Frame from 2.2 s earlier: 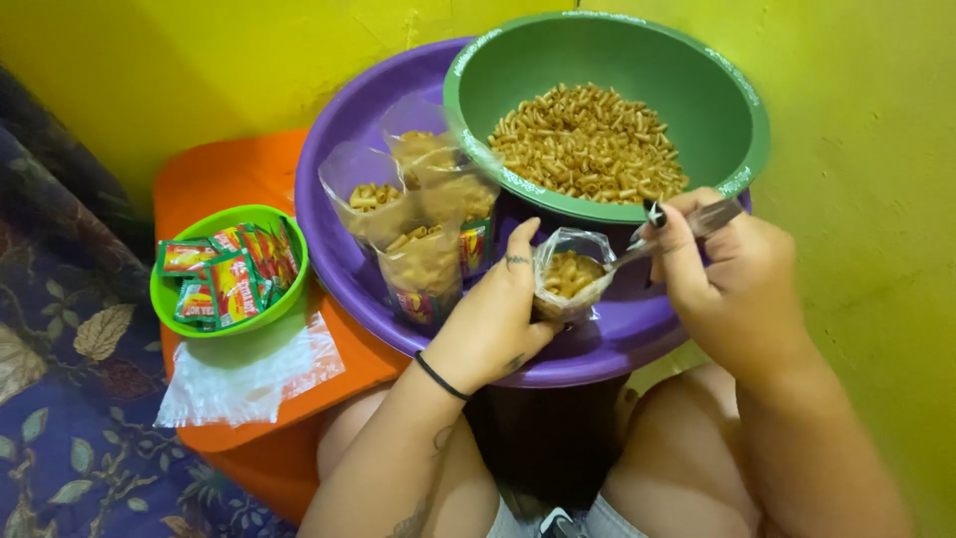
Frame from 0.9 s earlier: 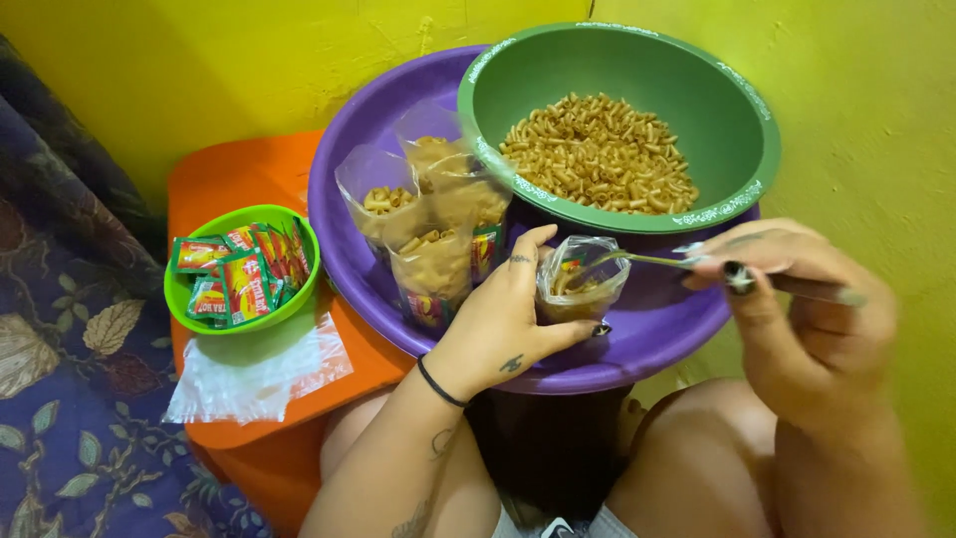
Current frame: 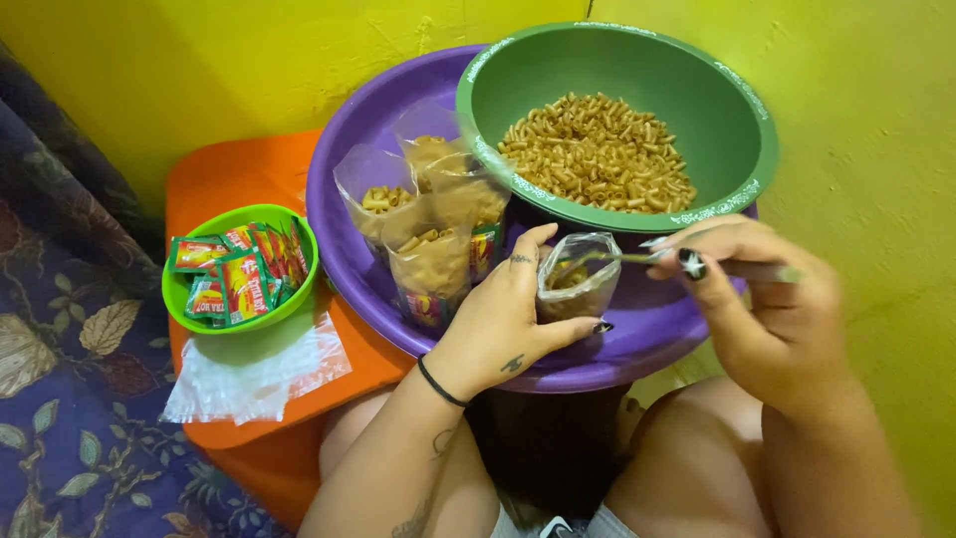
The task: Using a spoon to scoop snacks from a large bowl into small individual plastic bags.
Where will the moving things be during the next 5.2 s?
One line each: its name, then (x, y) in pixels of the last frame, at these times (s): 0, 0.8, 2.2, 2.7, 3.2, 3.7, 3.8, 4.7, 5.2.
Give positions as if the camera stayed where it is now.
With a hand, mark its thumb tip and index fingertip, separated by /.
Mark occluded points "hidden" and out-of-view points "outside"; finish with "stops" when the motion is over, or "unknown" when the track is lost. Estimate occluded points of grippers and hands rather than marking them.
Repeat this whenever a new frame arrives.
metal spoon: (665, 260) (663, 267) (647, 266) (649, 263) (669, 254) (641, 260) (641, 259) (681, 256) (689, 166)
left hand: (592, 326)/(551, 229) (577, 349)/(551, 227) (575, 337)/(547, 239) (569, 322)/(552, 230) (560, 330)/(550, 226) (560, 333)/(549, 230) (558, 331)/(548, 228) (582, 339)/(548, 235) (590, 322)/(587, 275)
right hand: (697, 261)/(679, 269) (700, 253)/(679, 279) (668, 257)/(648, 273) (671, 256)/(655, 269) (706, 249)/(691, 260) (660, 256)/(652, 278) (671, 249)/(656, 285) (707, 260)/(696, 261) (732, 160)/(715, 161)

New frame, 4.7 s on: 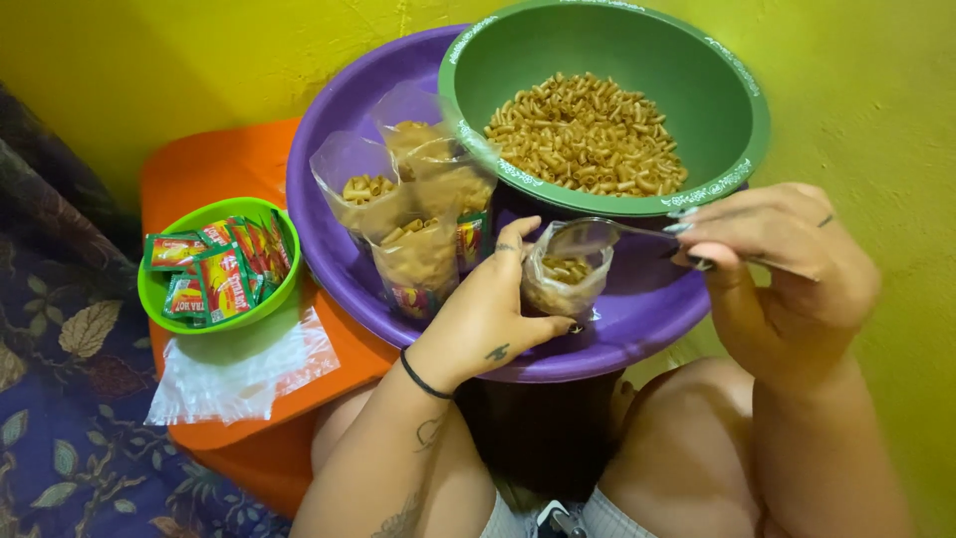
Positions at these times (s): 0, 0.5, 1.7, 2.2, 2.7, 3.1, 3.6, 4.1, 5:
metal spoon: (672, 239) (680, 144) (679, 167) (676, 153) (637, 178) (659, 166) (692, 191) (623, 172) (683, 183)
left hand: (574, 327)/(536, 221) (581, 309)/(577, 261) (576, 323)/(523, 217) (568, 314)/(531, 218) (572, 318)/(529, 214) (578, 324)/(527, 216) stops
right hand: (699, 243)/(688, 244) (724, 138)/(706, 139) (735, 129)/(721, 151) (723, 139)/(708, 145) (661, 149)/(643, 167) (707, 129)/(686, 150) (750, 164)/(725, 173) (650, 159)/(638, 163) (740, 147)/(723, 160)

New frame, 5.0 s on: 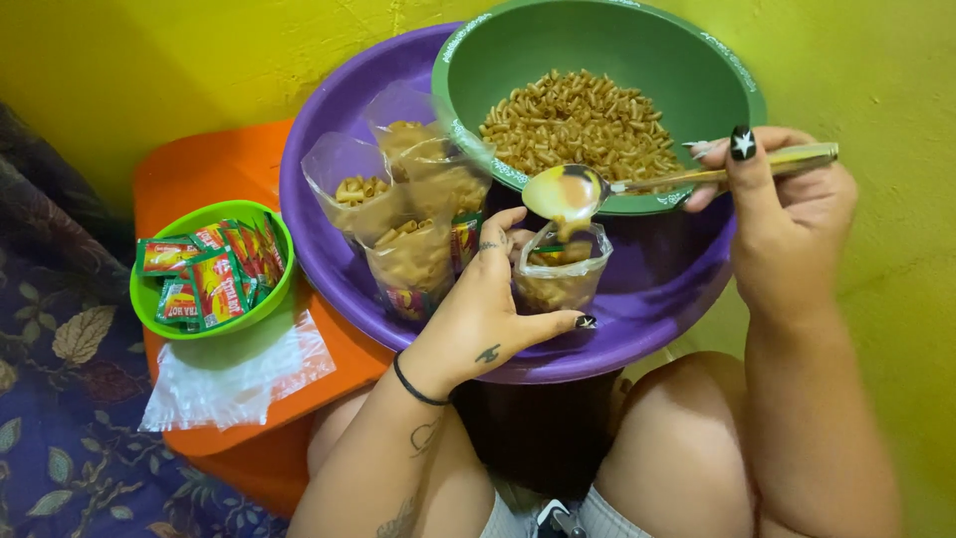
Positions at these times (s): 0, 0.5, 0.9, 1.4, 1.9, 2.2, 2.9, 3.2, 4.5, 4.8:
metal spoon: (680, 179) (617, 165) (641, 172) (679, 183) (634, 274) (605, 286) (596, 282) (617, 248) (649, 232) (636, 247)
left hand: (576, 321)/(525, 214) (576, 324)/(530, 219) (578, 323)/(530, 218) (568, 335)/(531, 217) (560, 330)/(528, 210) (561, 329)/(529, 211) (543, 319)/(537, 235) (536, 326)/(534, 226) (567, 316)/(527, 209) (586, 326)/(524, 208)
right hand: (736, 143)/(719, 156) (644, 163)/(638, 156) (683, 133)/(673, 149) (734, 147)/(723, 158) (632, 278)/(648, 289) (602, 283)/(610, 296) (587, 279)/(604, 293) (632, 231)/(632, 232) (689, 209)/(682, 219) (653, 272)/(644, 263)

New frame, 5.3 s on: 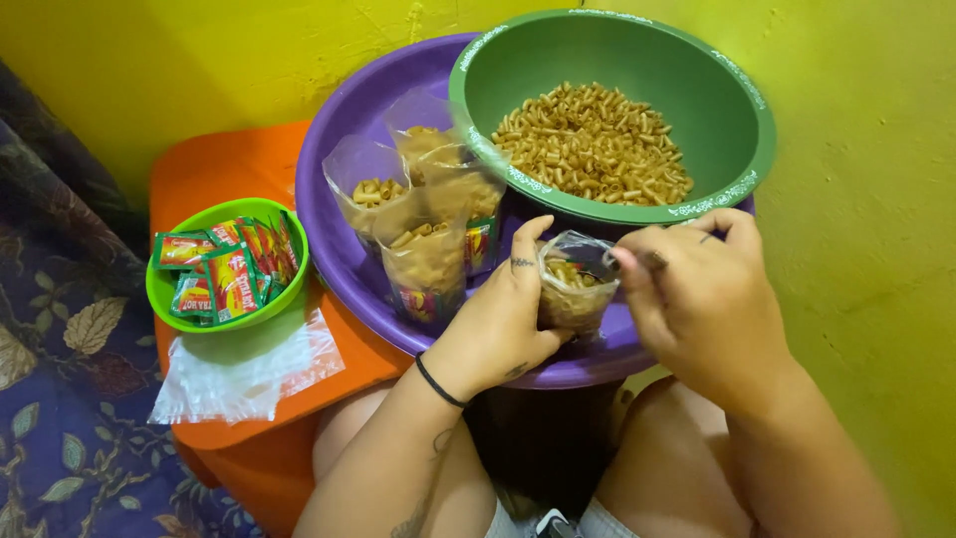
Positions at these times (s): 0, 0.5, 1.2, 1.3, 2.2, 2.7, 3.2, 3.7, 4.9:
metal spoon: (615, 265) (670, 254) (601, 286) (600, 275) (663, 246) (601, 278) (662, 249) (658, 257) (674, 252)
left hand: (562, 337)/(550, 220) (588, 335)/(539, 216) (569, 345)/(552, 220) (571, 343)/(552, 220) (585, 301)/(535, 213) (562, 345)/(539, 219) (568, 317)/(516, 207) (586, 340)/(530, 206) (581, 311)/(530, 212)
right hand: (623, 253)/(624, 261) (712, 221)/(688, 243) (595, 284)/(605, 287) (615, 269)/(619, 278) (690, 251)/(673, 261) (597, 267)/(612, 285) (693, 221)/(674, 241) (668, 261)/(656, 272) (710, 245)/(691, 248)

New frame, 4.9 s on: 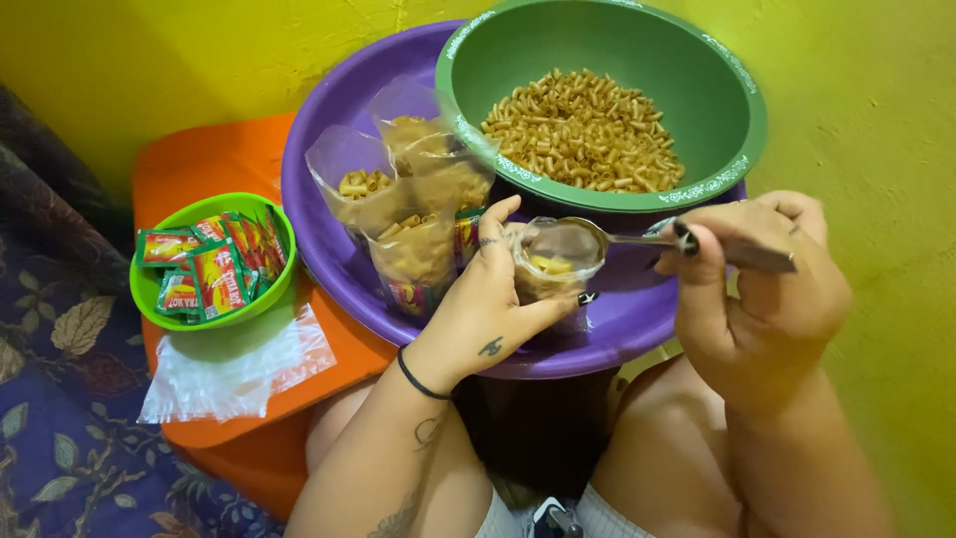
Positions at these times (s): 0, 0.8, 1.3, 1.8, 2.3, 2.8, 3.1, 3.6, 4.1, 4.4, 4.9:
metal spoon: (660, 241) (578, 280) (649, 231) (646, 237) (585, 270) (628, 246) (659, 237) (625, 273) (602, 252) (654, 232) (640, 246)
left hand: (569, 302)/(517, 203) (551, 325)/(522, 205) (572, 305)/(508, 198) (578, 301)/(514, 202) (551, 336)/(528, 202) (559, 316)/(518, 200) (575, 306)/(516, 201) (557, 344)/(520, 203) (549, 332)/(525, 205) (574, 316)/(517, 201) (581, 314)/(513, 198)
right hand: (696, 232)/(678, 236) (569, 271)/(580, 273) (689, 190)/(659, 215) (679, 241)/(659, 247) (584, 263)/(594, 267) (650, 221)/(632, 240) (695, 204)/(667, 225) (619, 287)/(627, 268) (617, 230)/(606, 243) (692, 189)/(664, 218) (667, 254)/(650, 265)

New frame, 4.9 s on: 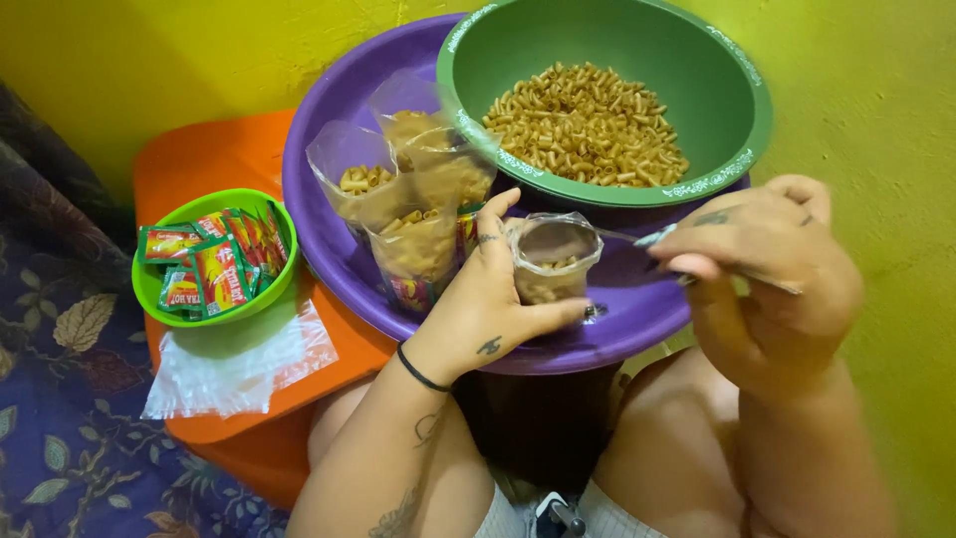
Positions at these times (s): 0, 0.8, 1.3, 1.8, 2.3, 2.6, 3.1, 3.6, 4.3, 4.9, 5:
metal spoon: (645, 242) (643, 248) (645, 249) (654, 245) (632, 169) (655, 169) (695, 169) (641, 158) (681, 156) (692, 191) (684, 197)
left hand: (585, 310)/(517, 194) (572, 303)/(519, 187) (557, 327)/(522, 204) (565, 307)/(523, 201) (574, 316)/(519, 199) (577, 319)/(520, 197) (576, 316)/(518, 198) (577, 320)/(517, 199) (579, 322)/(521, 199) (580, 321)/(520, 197) (567, 325)/(524, 196)
right hand: (673, 250)/(656, 261) (659, 267)/(641, 260) (675, 256)/(650, 258) (684, 246)/(662, 248) (670, 157)/(662, 152) (689, 137)/(678, 155) (761, 138)/(750, 147) (666, 145)/(651, 151) (743, 124)/(734, 134) (753, 153)/(739, 169) (743, 171)/(725, 177)

